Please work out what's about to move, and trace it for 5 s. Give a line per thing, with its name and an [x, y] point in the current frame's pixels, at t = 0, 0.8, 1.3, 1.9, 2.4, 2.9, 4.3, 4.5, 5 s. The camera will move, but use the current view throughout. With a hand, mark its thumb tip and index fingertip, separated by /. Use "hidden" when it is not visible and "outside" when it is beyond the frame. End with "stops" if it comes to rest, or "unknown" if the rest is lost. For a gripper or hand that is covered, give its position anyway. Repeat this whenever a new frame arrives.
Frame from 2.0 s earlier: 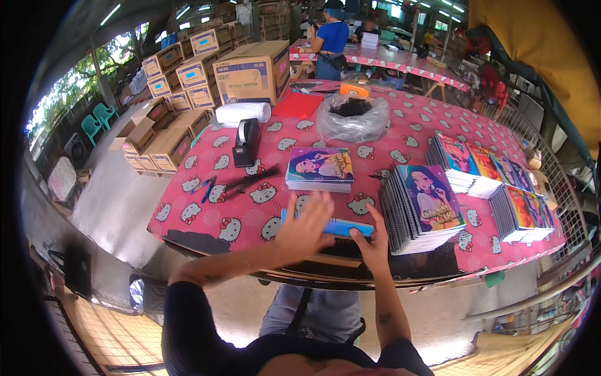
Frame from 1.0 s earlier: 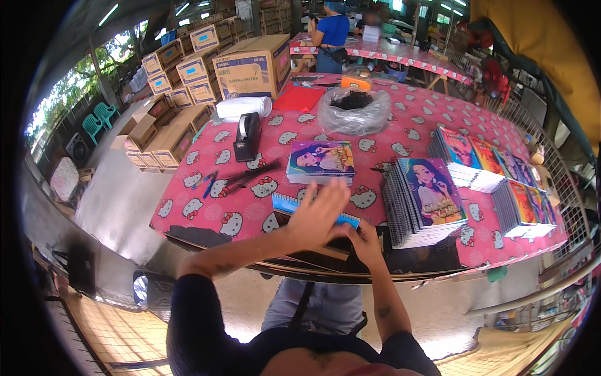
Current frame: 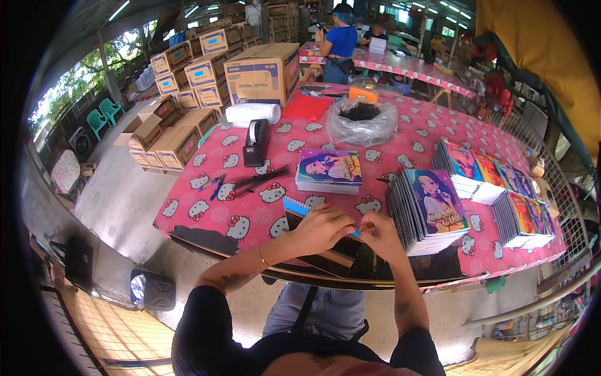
purple illustrated notebook: [319, 219] [320, 218] [451, 166] [471, 182] [447, 202] [440, 201] stops
purple illustrated notebook: [330, 166] [330, 166] [330, 166] [330, 166] [330, 166] [334, 161] [326, 221] [340, 227] [344, 227]
black-taped cardboard holder: [326, 254] [326, 254] [326, 254] [326, 254] [326, 254] [326, 254] [326, 254] [338, 247] [334, 249]
black spiral coil: [321, 212] [323, 213] [420, 174] [487, 165] [468, 203] [464, 201] hidden hidden hidden
left hand: [350, 232]/[350, 224] [344, 231]/[351, 220] [418, 177]/[431, 169] [468, 165]/[466, 136] [422, 158]/[422, 145] [325, 175]/[331, 168] [294, 219]/[288, 203] [279, 191]/[276, 178] [265, 175]/[260, 170]
right hand: [362, 229]/[364, 226] [357, 233]/[360, 226] [462, 230]/[466, 224] [468, 219]/[481, 208] [418, 228]/[432, 215] [394, 242]/[409, 220] [344, 234]/[354, 217] [358, 236]/[366, 223] [361, 238]/[367, 228]

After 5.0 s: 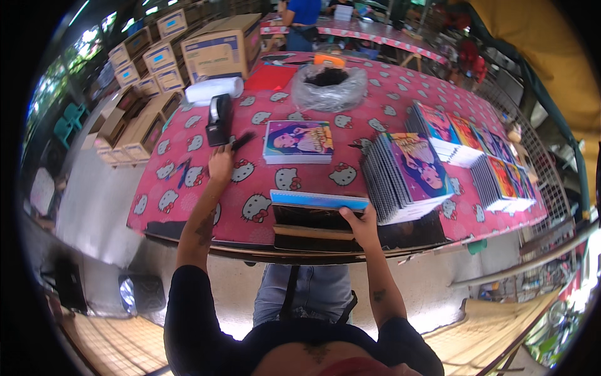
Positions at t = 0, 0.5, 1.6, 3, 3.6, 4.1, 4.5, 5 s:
purple illustrated notebook: [319, 200] [319, 196] [314, 195] [321, 197] [320, 195] [307, 200] [309, 201] [323, 201]
black spiral coil: hidden [232, 152] [247, 197] [251, 194] [262, 187] [273, 189] [284, 186] [307, 189]
left hand: [233, 153]/[227, 149] [234, 155]/[230, 149] [268, 198]/[266, 190] [273, 196]/[269, 189] [296, 215]/[272, 181] [306, 228]/[296, 193] [312, 215]/[305, 178] [316, 211]/[315, 173]
right hand: [339, 210]/[344, 199] [341, 205]/[346, 191] [283, 197]/[283, 187] [283, 198]/[282, 188] [293, 193]/[291, 187] [318, 203]/[316, 191] [313, 203]/[313, 190] [341, 204]/[350, 182]

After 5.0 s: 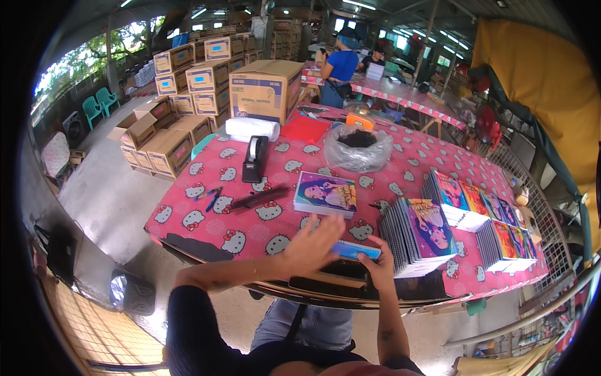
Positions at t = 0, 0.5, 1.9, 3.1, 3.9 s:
purple illustrated notebook: [346, 249] [328, 245] [333, 243] [367, 218] [431, 229]
black spiral coil: [331, 238] [325, 237] [334, 239] [366, 203] [411, 231]
left hand: [335, 258]/[340, 225] [337, 270]/[345, 237] [363, 254]/[359, 251] [369, 209]/[385, 202] [407, 234]/[423, 224]
right hand: [358, 255]/[368, 237] [352, 256]/[356, 243] [369, 258]/[368, 255] [439, 256]/[458, 245] [458, 261]/[464, 255]

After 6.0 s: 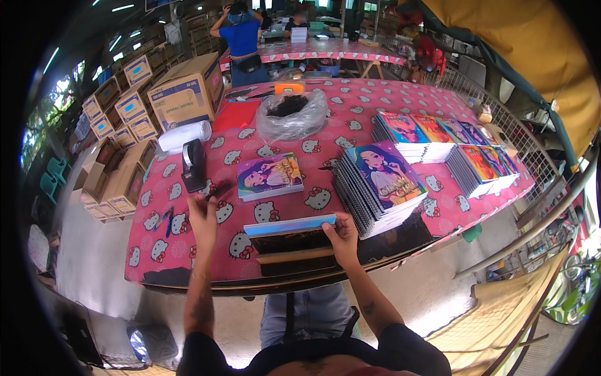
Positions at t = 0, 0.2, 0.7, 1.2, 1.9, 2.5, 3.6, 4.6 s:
purple illustrated notebook: [289, 225] [284, 227] [291, 223] [290, 224] [290, 223] [291, 222] [286, 228] [277, 228]
black spiral coil: [208, 197] [210, 206] [216, 231] [222, 234] [228, 227] [234, 231] [248, 223] [266, 222]
left hand: [213, 203]/[210, 197] [248, 251]/[237, 229] [228, 233]/[225, 219] [241, 232]/[236, 224] [258, 232]/[240, 212] [273, 253]/[248, 224] [281, 233]/[259, 201] [297, 245]/[282, 210]
right hand: [323, 225]/[330, 210] [315, 228]/[322, 209] [253, 229]/[252, 219] [254, 227]/[255, 224] [264, 225]/[262, 222] [262, 226]/[258, 220] [286, 231]/[278, 213] [301, 233]/[307, 217]

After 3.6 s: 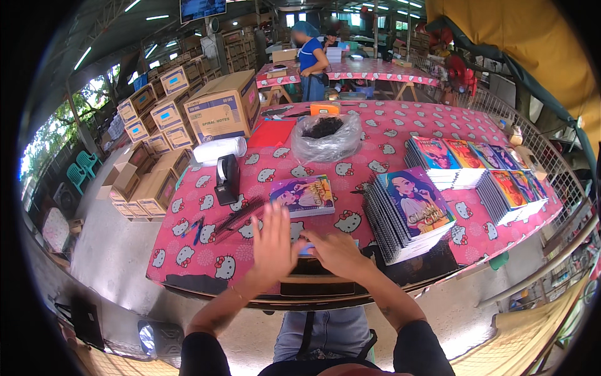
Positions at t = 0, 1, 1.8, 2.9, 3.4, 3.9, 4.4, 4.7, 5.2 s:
purple illustrated notebook: [315, 248] [308, 248] [299, 247] [300, 250] [455, 165] [424, 198] [414, 194] [415, 199] [415, 199]
black spiral coil: [277, 241] [295, 241] [294, 240] [299, 244] [475, 131] [439, 191] hidden hidden hidden
left hand: [309, 253]/[290, 221] [323, 266]/[312, 230] [339, 276]/[329, 242] [330, 252]/[330, 241] [420, 132]/[420, 113] [401, 166]/[397, 155] [411, 209]/[381, 213] [377, 202]/[372, 198] [284, 206]/[290, 196]
right hand: [315, 252]/[308, 234] [328, 254]/[336, 240] [330, 257]/[329, 251] [339, 244]/[347, 242] [442, 209]/[456, 185] [400, 232]/[410, 208] [440, 194]/[439, 190] [450, 194]/[455, 179] [337, 248]/[344, 220]

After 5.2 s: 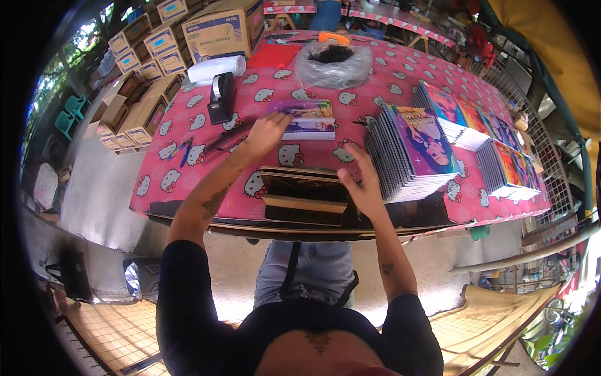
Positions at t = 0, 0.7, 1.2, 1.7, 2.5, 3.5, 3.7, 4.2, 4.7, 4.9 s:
purple illustrated notebook: [304, 112] [337, 153] [340, 156] [302, 172] [315, 171] [318, 172] [307, 171] [314, 173] [311, 174] [320, 173]
black spiral coil: hidden hidden hidden hidden [246, 175] [262, 171] [258, 175] [264, 165] [283, 167] [304, 167]
left hand: [281, 126]/[289, 117] [307, 140]/[320, 126] [316, 151]/[328, 133] [279, 187]/[274, 166] [262, 174]/[261, 167] [294, 196]/[274, 164] [292, 204]/[277, 173] [296, 205]/[293, 170] [308, 197]/[306, 159] [315, 198]/[318, 160]
right hand: [336, 176]/[346, 147] [347, 171]/[350, 160] [355, 174]/[357, 163] [328, 185]/[345, 159] [283, 170]/[283, 161] [299, 170]/[292, 165] [306, 174]/[299, 163] [313, 176]/[307, 165] [332, 175]/[339, 140] [339, 179]/[352, 149]

